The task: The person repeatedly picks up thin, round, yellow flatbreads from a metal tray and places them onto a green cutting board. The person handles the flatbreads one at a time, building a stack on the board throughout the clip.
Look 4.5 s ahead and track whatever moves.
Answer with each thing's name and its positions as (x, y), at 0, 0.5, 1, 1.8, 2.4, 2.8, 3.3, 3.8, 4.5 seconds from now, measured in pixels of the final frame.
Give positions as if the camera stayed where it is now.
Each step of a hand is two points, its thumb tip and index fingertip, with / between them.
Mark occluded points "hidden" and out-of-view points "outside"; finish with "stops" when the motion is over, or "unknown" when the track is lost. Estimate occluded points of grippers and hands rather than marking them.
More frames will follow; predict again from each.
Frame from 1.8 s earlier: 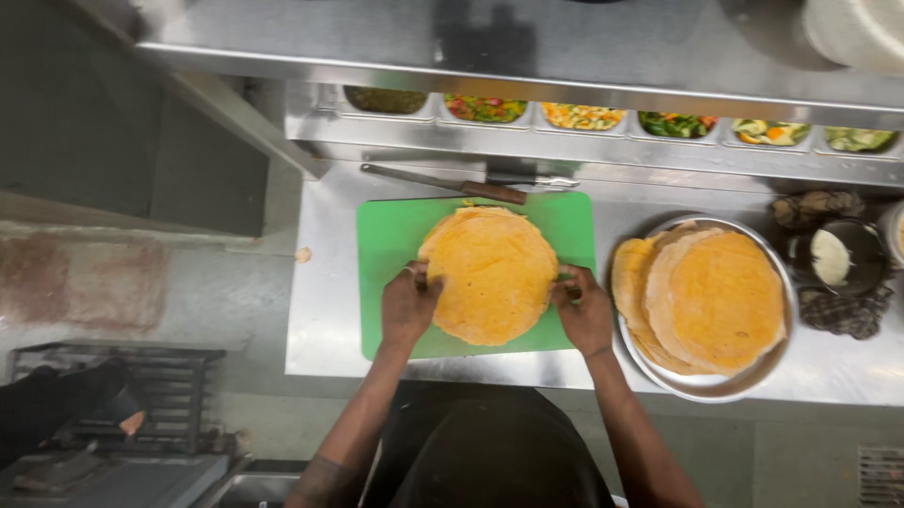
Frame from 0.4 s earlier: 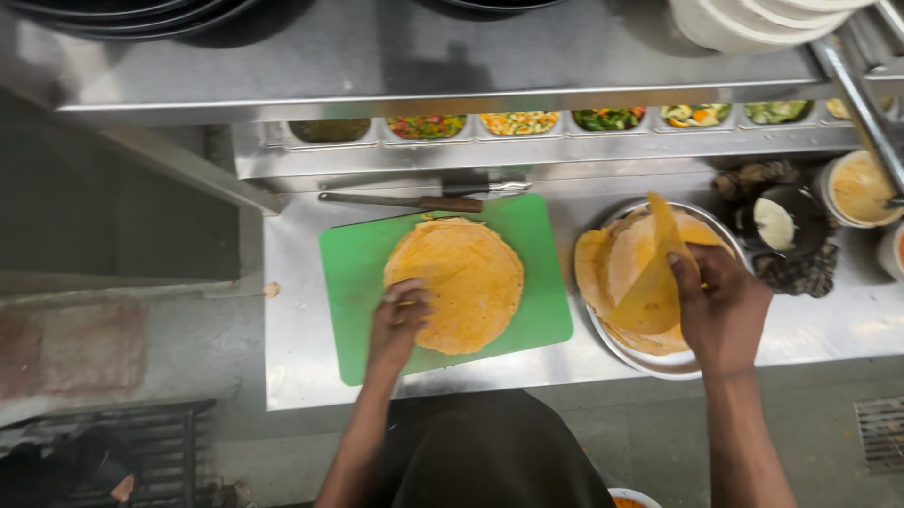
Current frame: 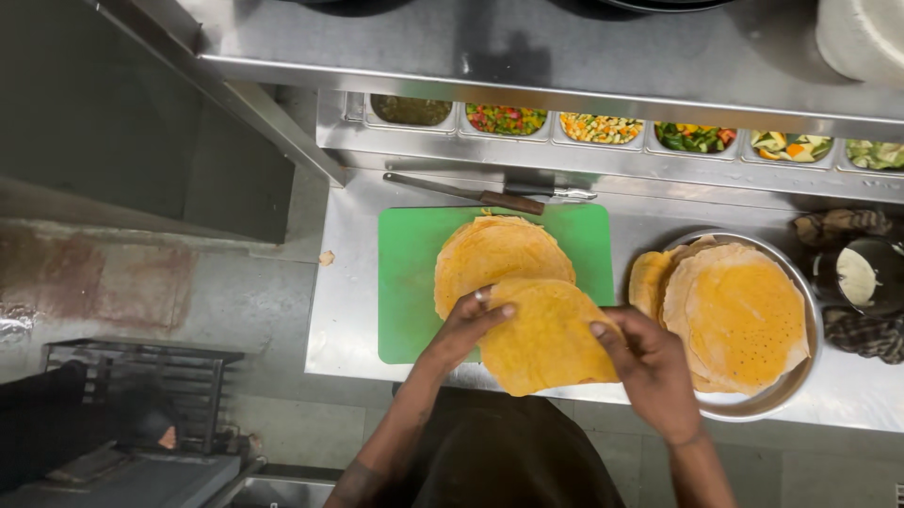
yellow flatbread: (545, 336) (513, 299) (503, 284) stops
pale-edged yellow flatbread: (737, 316) (737, 316) (737, 316) (723, 305) (737, 310) (730, 309) (728, 309) (731, 311) (755, 323)
left hand: (512, 310)/(516, 284) (477, 285)/(463, 274) (449, 283)/(445, 274) (440, 293)/(434, 277) (443, 296)/(435, 279) stops
right hand: (597, 327)/(592, 321) (563, 290)/(563, 286) (564, 298)/(570, 289) (791, 306)/(796, 317) (817, 316)/(828, 310) (813, 319)/(819, 315) (801, 323)/(814, 324) (809, 327)/(821, 338) (810, 321)/(824, 322)

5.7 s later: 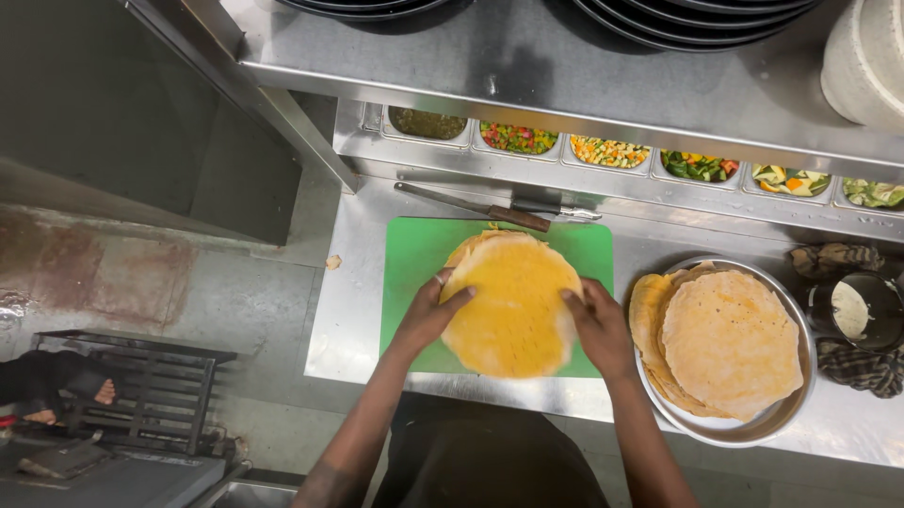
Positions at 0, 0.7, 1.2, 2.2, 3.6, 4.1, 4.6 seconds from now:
pale-edged yellow flatbread: (513, 306) (511, 296) (515, 284) (515, 284) hidden hidden hidden
pale yellow flatbread: (730, 341) (730, 341) (715, 336) (573, 368) (524, 295) stops
pale yellow flatbread: hidden hidden hidden (747, 347) (726, 342) (723, 335) (751, 338)
left hand: (471, 295)/(460, 273) (453, 289)/(442, 279) (423, 295)/(409, 281) (512, 316)/(518, 294) (434, 285)/(427, 271) (438, 292)/(432, 276) (469, 293)/(463, 272)
right hand: (567, 297)/(570, 287) (574, 307)/(580, 288) (765, 355)/(790, 361) (625, 346)/(622, 330) (782, 359)/(814, 372) (792, 362)/(803, 368) (791, 339)/(791, 332)

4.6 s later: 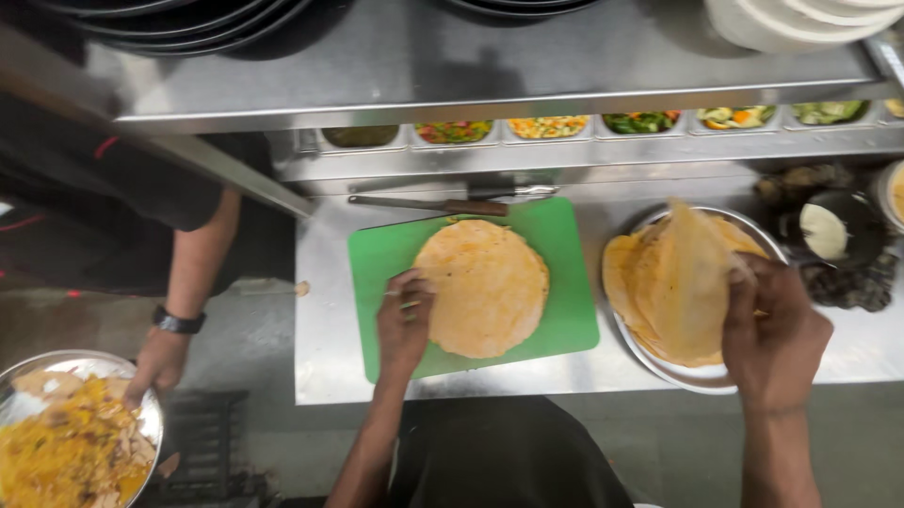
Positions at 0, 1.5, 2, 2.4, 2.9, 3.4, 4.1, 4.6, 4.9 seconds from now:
pale yellow flatbread: (698, 285) (473, 287) (473, 287) (473, 287) (473, 287) (473, 287) hidden hidden hidden
speckled yellow flatbread: hidden (698, 284) (694, 290) (707, 284) (687, 268) (470, 311) (469, 282) stops
left hand: (431, 294)/(422, 275) (406, 287)/(397, 286) (391, 281)/(390, 280) (390, 286)/(388, 284) (421, 277)/(405, 259) (432, 306)/(443, 297) (411, 284)/(401, 268) stops
right hand: (737, 278)/(738, 271) (553, 291)/(556, 275) (757, 301)/(764, 309) (779, 297)/(786, 293) (732, 266)/(732, 260) (540, 287)/(535, 280) (543, 274)/(543, 268) (708, 275)/(702, 277) (764, 292)/(774, 296)

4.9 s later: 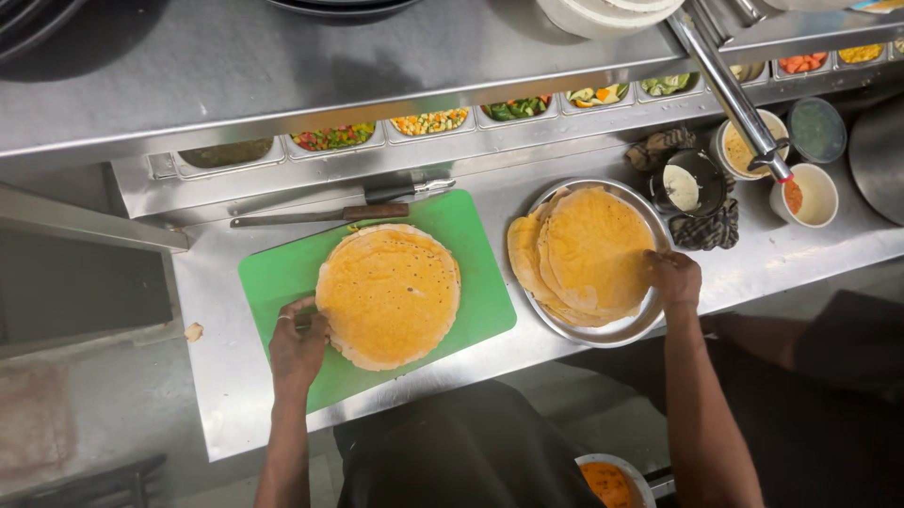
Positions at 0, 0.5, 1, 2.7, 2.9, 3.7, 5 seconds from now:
yellow flatbread: (599, 250) (616, 258) (471, 325) (375, 275) (370, 277) (377, 289) (371, 282)
pale-edged yellow flatbread: hidden hidden (593, 247) (593, 247) (593, 247) (593, 247) (569, 248)
left hand: (322, 315)/(312, 301) (330, 314)/(314, 297) (398, 315)/(399, 286) unknown
right hand: (651, 253)/(659, 255) (670, 246)/(679, 245) (505, 299)/(500, 286) (421, 282)/(436, 253) (443, 283)/(452, 257) (445, 290)/(450, 268) (615, 246)/(630, 234)

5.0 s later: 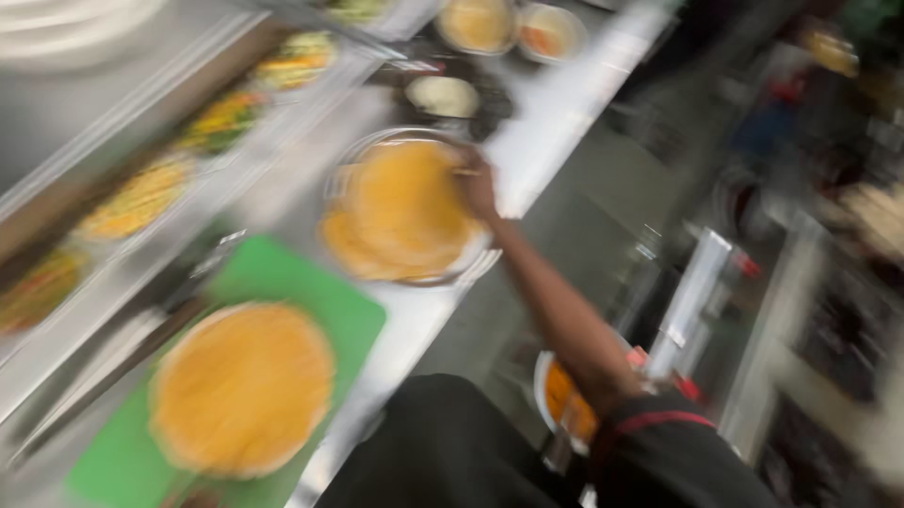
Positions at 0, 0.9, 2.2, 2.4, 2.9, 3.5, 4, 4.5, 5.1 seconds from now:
pale-edged yellow flatbread: (410, 202) (286, 454) (243, 389) (243, 389) (243, 389) (243, 389) (243, 389) (243, 389) hidden
perforated yellow flatbread: hidden (346, 238) (427, 187) (426, 189) (433, 187) (435, 184) (310, 318) (285, 439) (266, 384)
left hand: (255, 425)/(235, 422) (272, 464)/(263, 444) (217, 479)/(195, 484) (219, 476)/(199, 479) (231, 471)/(208, 475) (231, 472)/(208, 477) (257, 384)/(243, 363) (250, 475)/(255, 447) (239, 442)/(228, 443)
right hand: (448, 168)/(451, 150) (318, 408)/(276, 395) (458, 164)/(476, 149) (457, 164)/(477, 147) (468, 156)/(485, 142) (473, 147)/(481, 142) (337, 278)/(331, 263) (334, 364)/(327, 355) (313, 319)/(305, 296)

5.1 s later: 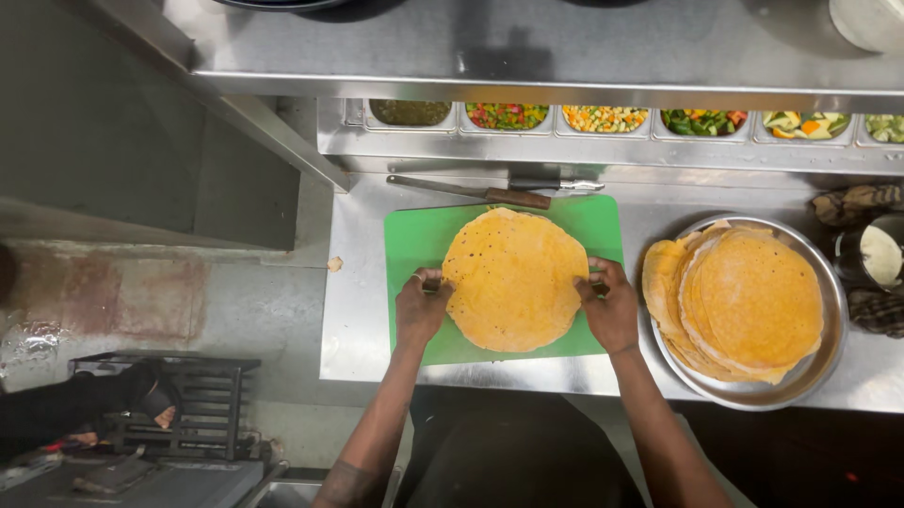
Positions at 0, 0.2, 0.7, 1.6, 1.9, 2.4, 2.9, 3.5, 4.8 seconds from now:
yellow flatbread: (753, 299) (753, 299) (753, 299) (753, 302) (785, 299) (654, 325) (528, 310) (509, 271) (495, 274)
left hand: (450, 284)/(440, 276) (450, 283)/(439, 276) (444, 293)/(436, 289) (425, 291)/(420, 286) (414, 272)/(406, 262) (574, 298)/(575, 261) (472, 280)/(472, 264) (449, 287)/(439, 274) (429, 294)/(423, 288)
right hand: (577, 278)/(588, 260) (598, 281)/(614, 263) (787, 304)/(818, 333) (817, 320)/(827, 323) (828, 308)/(833, 303) (711, 323)/(701, 312) (596, 289)/(591, 282) (576, 272)/(582, 256) (791, 315)/(814, 324)

